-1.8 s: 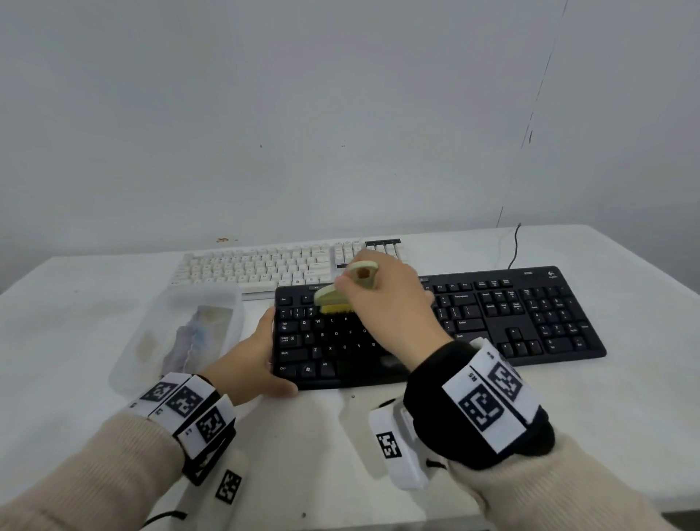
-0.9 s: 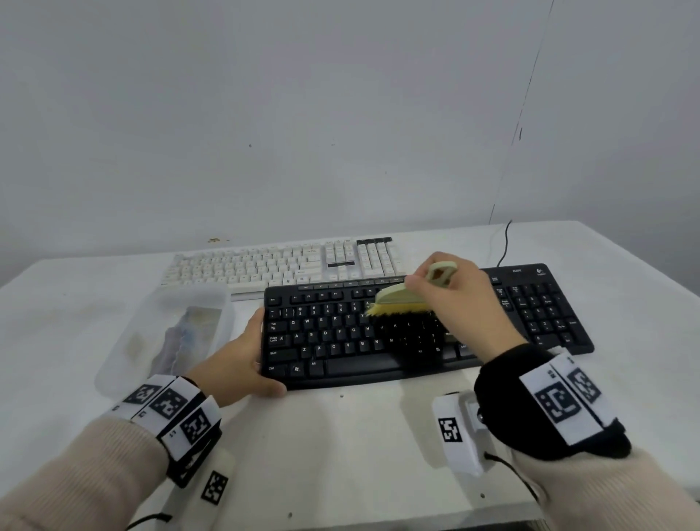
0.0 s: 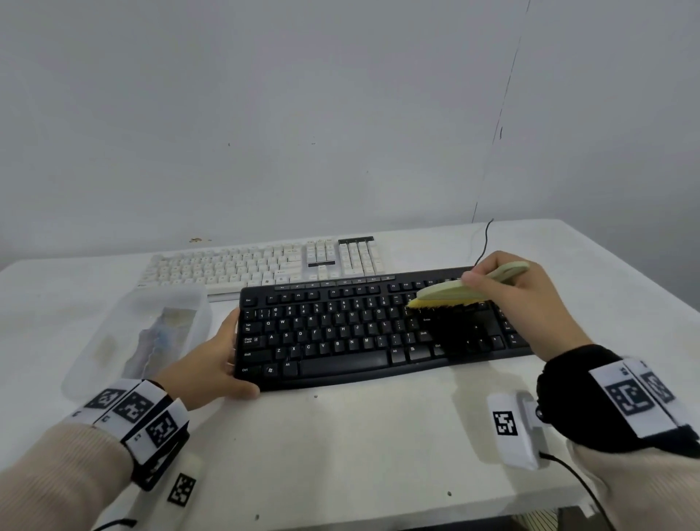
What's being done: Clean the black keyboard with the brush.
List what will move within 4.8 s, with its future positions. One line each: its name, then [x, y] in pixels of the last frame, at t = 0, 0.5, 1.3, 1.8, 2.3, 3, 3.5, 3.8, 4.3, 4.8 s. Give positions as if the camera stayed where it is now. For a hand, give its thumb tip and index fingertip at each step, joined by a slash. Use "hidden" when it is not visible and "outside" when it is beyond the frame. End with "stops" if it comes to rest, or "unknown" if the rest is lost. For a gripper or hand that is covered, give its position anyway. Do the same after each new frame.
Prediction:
green brush with yellow bristles: [451, 293] [484, 291] [547, 271] [253, 321] [275, 316] [327, 320] [400, 311] [402, 313] [417, 316] [488, 305]
black keyboard: [392, 327] [398, 326] [403, 325] [408, 321] [405, 322] [415, 321] [401, 331] [401, 328] [399, 328] [395, 326]
left hand: [260, 392]/[259, 303] [262, 394]/[259, 303] [261, 393]/[259, 303] [259, 392]/[265, 324] [259, 392]/[257, 303] [261, 392]/[256, 301] [260, 394]/[257, 303] [260, 394]/[257, 302] [259, 395]/[255, 305] [258, 396]/[253, 307]
right hand: [464, 275]/[474, 287] [499, 271]/[513, 285] [554, 247]/[568, 260] [250, 296]/[271, 312] [274, 293]/[290, 307] [337, 298]/[348, 313] [412, 289]/[421, 301] [418, 293]/[427, 308] [432, 301]/[444, 316] [502, 285]/[512, 296]

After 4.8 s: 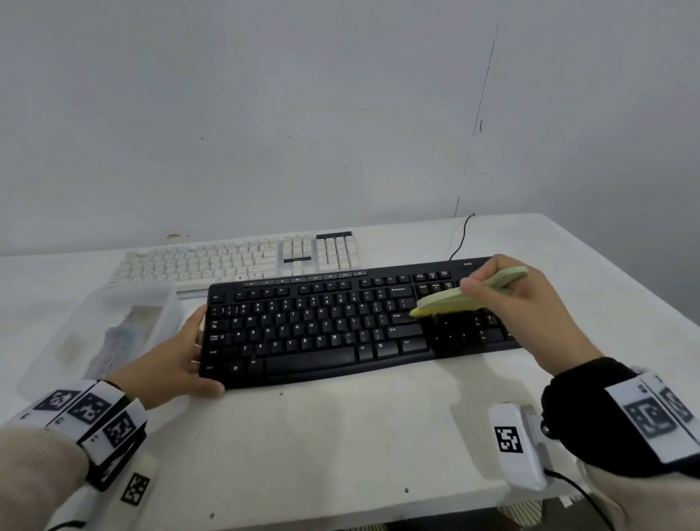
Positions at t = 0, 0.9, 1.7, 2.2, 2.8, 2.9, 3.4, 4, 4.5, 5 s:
green brush with yellow bristles: [451, 301] [500, 291] [207, 336] [224, 331] [249, 342] [270, 335] [330, 329] [389, 316] [446, 307] [503, 299]
left hand: [223, 394]/[221, 303] [224, 393]/[223, 303] [225, 393]/[232, 314] [223, 389]/[225, 302] stops
right hand: [464, 281]/[474, 292] [522, 273]/[531, 284] [202, 322]/[207, 333] [222, 313]/[232, 326] [249, 328]/[262, 342] [277, 321]/[289, 335] [344, 311]/[349, 319] [402, 302]/[409, 314] [463, 292]/[467, 303] [524, 284]/[527, 296]

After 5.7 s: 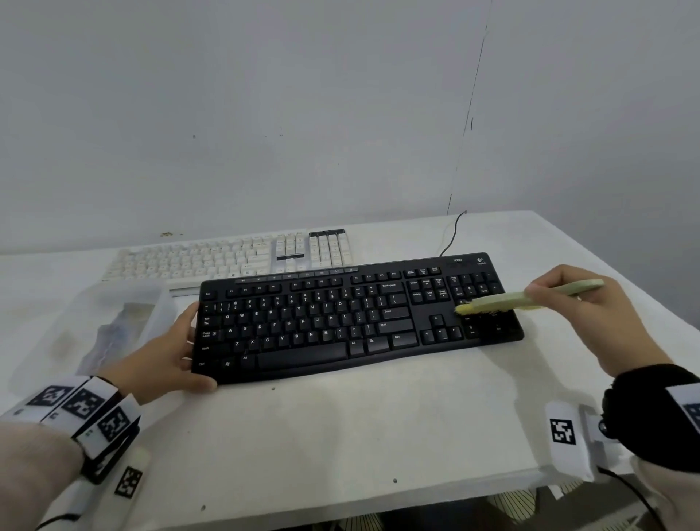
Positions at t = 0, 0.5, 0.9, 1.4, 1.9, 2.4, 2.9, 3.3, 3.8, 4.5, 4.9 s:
green brush with yellow bristles: [501, 302] [407, 302] [217, 346] [227, 344] [235, 344] [278, 337] [294, 335] [354, 327] [374, 326] [454, 321] [465, 320]
right hand: [530, 289]/[533, 300] [421, 288]/[425, 299] [220, 330]/[225, 343] [229, 325]/[235, 337] [237, 322]/[243, 336] [282, 317]/[289, 335] [303, 319]/[308, 325] [365, 308]/[371, 315] [392, 315]/[399, 330] [476, 306]/[483, 319] [489, 306]/[497, 318]

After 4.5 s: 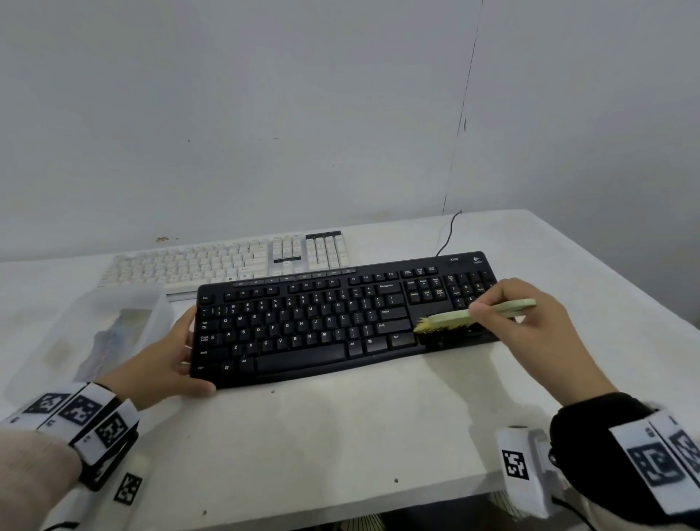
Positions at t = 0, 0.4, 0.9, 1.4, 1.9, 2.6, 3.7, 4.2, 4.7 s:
green brush with yellow bristles: [452, 320] [462, 318] [502, 311] [516, 304] [228, 372] [269, 380] [297, 380] [356, 361] [385, 355]
right hand: [473, 304]/[480, 317] [485, 304]/[494, 316] [526, 293]/[533, 306] [532, 287]/[537, 300] [232, 381]/[232, 382] [249, 438]/[232, 416] [295, 411]/[293, 392] [363, 386]/[359, 373] [395, 377]/[387, 363]

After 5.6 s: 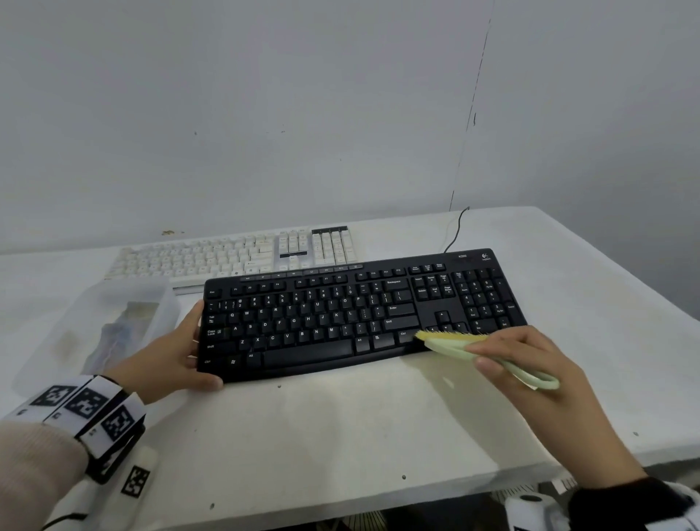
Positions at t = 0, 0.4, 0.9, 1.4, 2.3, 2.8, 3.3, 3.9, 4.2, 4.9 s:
green brush with yellow bristles: [457, 345] [486, 341] [479, 340] [500, 334] [550, 309] [532, 307] [471, 340] [421, 346] [392, 354] [279, 345]
black keyboard: [363, 315] [361, 316] [362, 315] [362, 316] [363, 315] [362, 321] [351, 330] [353, 331] [352, 332] [363, 321]
left hand: [222, 384]/[223, 297] [225, 387]/[224, 298] [225, 386]/[224, 297] [222, 385]/[223, 296] [223, 385]/[226, 296] [212, 402]/[227, 304] [201, 400]/[220, 321] [212, 410]/[209, 364] [216, 402]/[208, 360] [162, 406]/[163, 347]
right hand: [477, 370]/[464, 358] [507, 366]/[495, 357] [496, 362]/[490, 364] [527, 354]/[519, 352] [565, 313]/[562, 311] [571, 286]/[543, 270] [522, 313]/[486, 292] [454, 330]/[445, 305] [430, 342]/[420, 321] [299, 326]/[287, 313]

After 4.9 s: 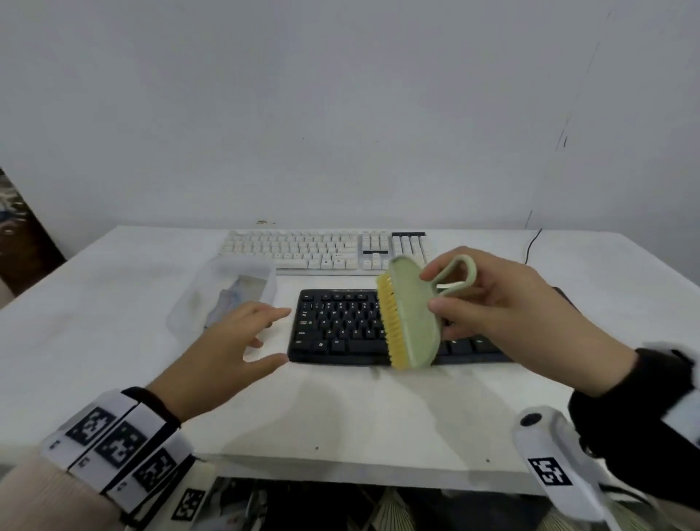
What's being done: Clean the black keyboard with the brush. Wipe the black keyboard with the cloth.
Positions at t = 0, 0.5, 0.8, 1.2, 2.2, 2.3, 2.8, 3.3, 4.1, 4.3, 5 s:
green brush with yellow bristles: [410, 312] [223, 245] [174, 234] [179, 264] [206, 281] [208, 280] [206, 278] [219, 286] [231, 279] stops
grey cloth: [233, 299] [233, 299] [233, 299] [233, 299] [249, 325] [249, 325] [254, 309] [299, 271] [397, 321] [392, 328] [418, 319]
left hand: [288, 355]/[296, 307] [198, 313]/[197, 258] [167, 298]/[165, 245] [126, 299]/[156, 249] [199, 295]/[201, 256] [199, 294]/[201, 256] [195, 296]/[198, 257] [206, 300]/[213, 260] [256, 295]/[266, 254] [307, 308]/[308, 268] [335, 365]/[322, 317]
right hand: [428, 299]/[421, 286] [230, 242]/[223, 229] [190, 249]/[183, 245] [215, 288]/[198, 293] [245, 290]/[249, 283] [247, 291]/[249, 277] [256, 262]/[253, 247] [298, 225]/[288, 223] [377, 287]/[383, 285] [363, 312]/[380, 298] [412, 293]/[418, 303]

